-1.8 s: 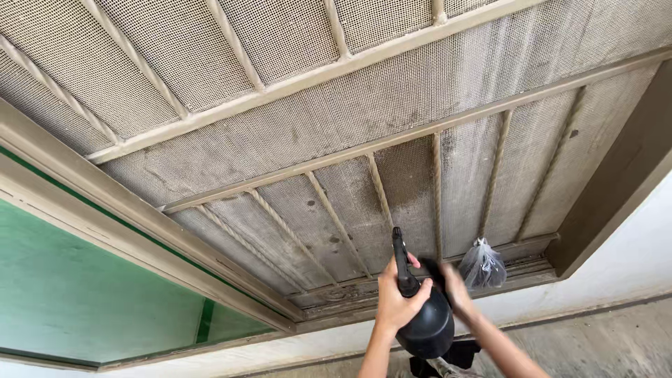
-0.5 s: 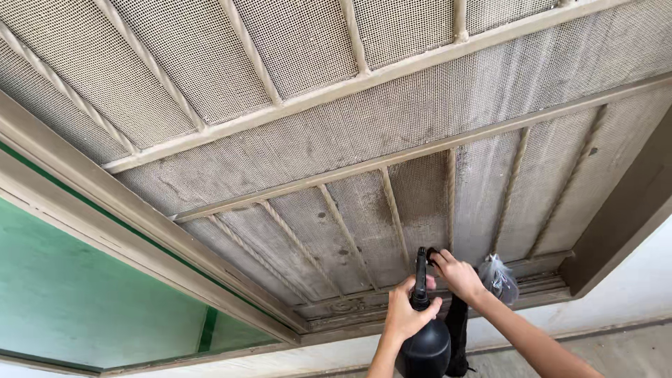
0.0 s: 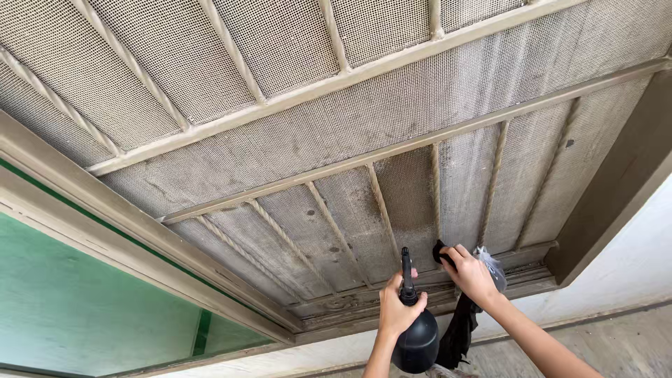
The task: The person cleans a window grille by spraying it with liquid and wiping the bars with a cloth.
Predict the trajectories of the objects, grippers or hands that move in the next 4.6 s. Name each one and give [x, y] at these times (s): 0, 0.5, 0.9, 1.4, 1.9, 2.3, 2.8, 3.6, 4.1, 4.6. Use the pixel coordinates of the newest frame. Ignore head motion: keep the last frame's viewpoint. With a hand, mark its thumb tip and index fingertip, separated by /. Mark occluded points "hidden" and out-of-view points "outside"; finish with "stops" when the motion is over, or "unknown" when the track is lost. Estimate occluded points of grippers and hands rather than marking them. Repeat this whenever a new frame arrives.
black spray bottle: [415, 329] [417, 344] [411, 343] [411, 358] [410, 357] [388, 322] [383, 311] [396, 310] [388, 327] [396, 338]
black cloth: [460, 319] [467, 325] [468, 330] [470, 337] [470, 337] [450, 322] [436, 316] [440, 314] [444, 316] [446, 318]
left hand: [421, 290]/[411, 277] [430, 313]/[421, 307] [415, 307]/[407, 303] [421, 326]/[412, 326] [417, 325]/[409, 317] [391, 286]/[385, 283] [388, 273]/[379, 256] [406, 280]/[393, 276] [394, 295]/[384, 283] [393, 308]/[380, 290]
right hand: [442, 261]/[444, 253] [449, 267]/[450, 259] [449, 275]/[451, 265] [453, 284]/[454, 275] [452, 287]/[452, 277] [423, 266]/[423, 256] [407, 265]/[406, 253] [411, 263]/[411, 251] [415, 267]/[415, 256] [420, 269]/[420, 258]

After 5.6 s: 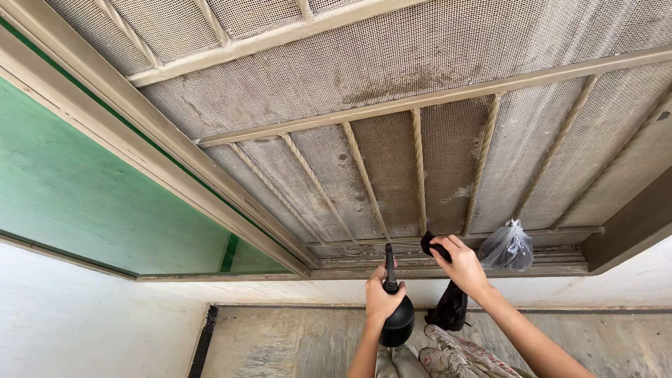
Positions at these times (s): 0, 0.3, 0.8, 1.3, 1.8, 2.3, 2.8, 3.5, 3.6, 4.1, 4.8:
black spray bottle: [396, 311] [393, 319] [400, 319] [382, 301] [359, 289] [365, 307] [353, 295] [338, 270] [337, 276] [338, 281] [319, 256]
black cloth: [450, 299] [447, 300] [451, 301] [444, 296] [412, 285] [408, 283] [407, 285] [398, 275] [396, 276] [386, 273] [376, 263]
left hand: [401, 282]/[392, 264] [402, 288]/[396, 282] [412, 288]/[401, 270] [384, 269]/[373, 254] [363, 261]/[358, 251] [375, 276]/[365, 271] [362, 267]/[354, 261] [347, 245]/[339, 228] [346, 243]/[340, 239] [349, 248]/[339, 248] [331, 226]/[325, 223]
right hand: [433, 252]/[433, 241] [430, 258]/[431, 246] [437, 260]/[437, 249] [425, 252]/[425, 242] [390, 240]/[389, 230] [392, 247]/[391, 239] [391, 248]/[391, 241] [374, 232]/[373, 221] [370, 230]/[369, 219] [367, 223]/[367, 211] [356, 210]/[355, 195]

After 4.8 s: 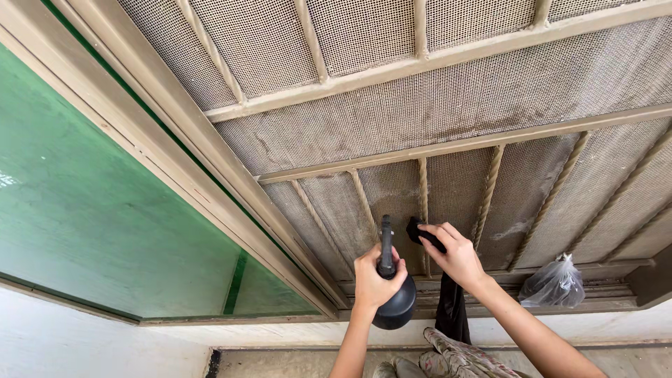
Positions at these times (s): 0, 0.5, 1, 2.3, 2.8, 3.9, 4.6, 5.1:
black spray bottle: [392, 291] [385, 288] [379, 325] [370, 330] [378, 329] [381, 313] [385, 318] [382, 309]
black cloth: [452, 298] [436, 269] [415, 311] [396, 274] [410, 315] [417, 328] [405, 325] [404, 272]
left hand: [404, 258]/[396, 254] [394, 258]/[384, 255] [390, 301]/[384, 280] [385, 314]/[381, 289] [390, 314]/[387, 292] [388, 298]/[383, 276] [390, 290]/[375, 272] [392, 287]/[379, 266]
right hand: [423, 241]/[422, 225] [397, 195]/[397, 179] [402, 260]/[391, 244] [384, 186]/[384, 177] [395, 270]/[387, 252] [400, 283]/[398, 269] [400, 290]/[395, 286] [415, 185]/[427, 177]

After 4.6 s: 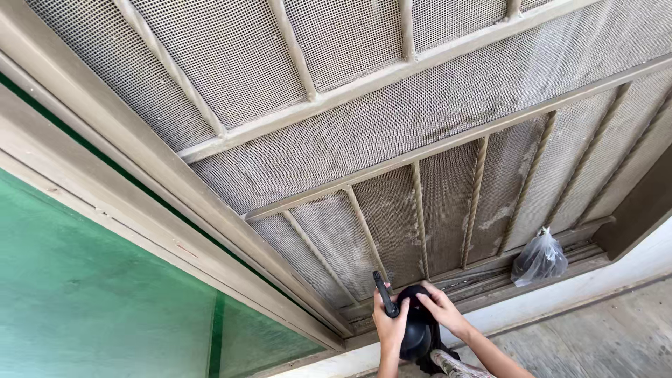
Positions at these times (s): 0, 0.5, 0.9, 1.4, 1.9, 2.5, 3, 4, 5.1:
black spray bottle: [410, 328] [411, 320] [406, 321] [399, 322] [412, 327] [414, 331] [416, 336] [429, 349] [430, 349]
black cloth: [430, 328] [434, 275] [435, 311] [458, 286] [417, 256] [447, 293] [456, 293] [473, 285] [475, 283]
left hand: [406, 297]/[386, 283] [414, 294]/[394, 276] [408, 296]/[390, 278] [398, 297]/[377, 279] [410, 301]/[393, 281] [415, 303]/[399, 283] [408, 308]/[388, 284] [428, 308]/[422, 286] [434, 312]/[431, 290]
right hand: [415, 294]/[408, 291] [421, 185]/[431, 174] [403, 230]/[412, 225] [430, 163]/[433, 148] [418, 182]/[417, 176] [437, 225]/[436, 216] [444, 204]/[453, 195] [464, 180]/[471, 173] [461, 176]/[465, 166]

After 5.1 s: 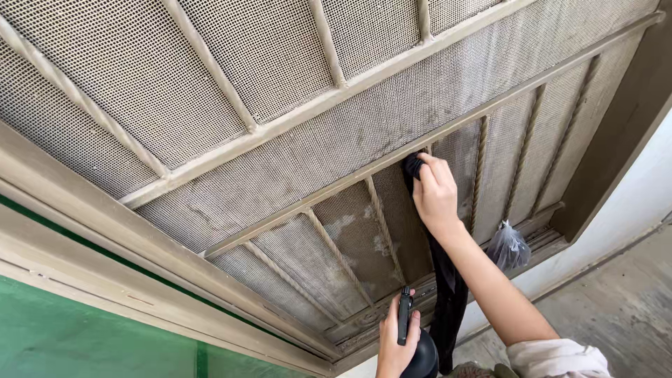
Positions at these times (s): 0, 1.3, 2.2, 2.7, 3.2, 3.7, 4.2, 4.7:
black spray bottle: [417, 349] [387, 333] [393, 330] [397, 341] [395, 342] [395, 341] [387, 353] [380, 353]
black cloth: [446, 278] [473, 261] [429, 303] [430, 302] [447, 298] [448, 308] [449, 324] [417, 320]
left hand: [416, 312]/[411, 290] [384, 300]/[377, 280] [395, 297]/[389, 278] [398, 307]/[393, 287] [395, 308]/[388, 289] [396, 307]/[387, 289] [385, 318]/[373, 297] [378, 319]/[369, 300]
right hand: [419, 177]/[420, 167] [480, 141]/[486, 130] [411, 251]/[406, 243] [428, 244]/[431, 240] [429, 242]/[422, 231] [431, 263]/[426, 251] [429, 274]/[422, 263] [384, 263]/[389, 259]

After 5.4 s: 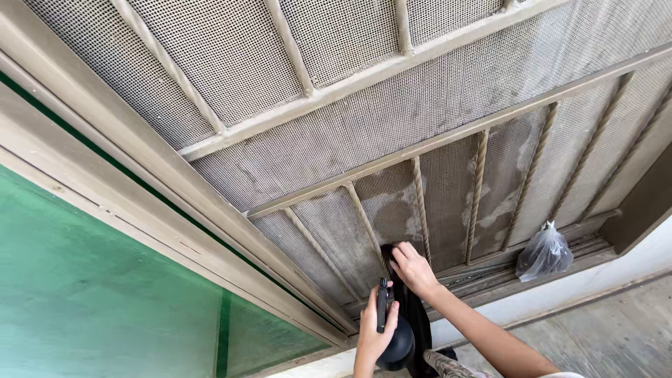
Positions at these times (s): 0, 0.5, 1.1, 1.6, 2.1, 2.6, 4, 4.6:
black spray bottle: [393, 336] [393, 338] [392, 335] [394, 334] [400, 333] [396, 327] [395, 309] [396, 311]
black cloth: [414, 311] [409, 280] [402, 283] [420, 281] [427, 309] [420, 305] [422, 325] [426, 330]
right hand: [392, 260]/[393, 250] [375, 212]/[379, 199] [370, 210]/[372, 199] [411, 206]/[408, 201] [416, 266]/[409, 255] [391, 248]/[389, 240] [402, 278]/[399, 270] [415, 282]/[410, 274]

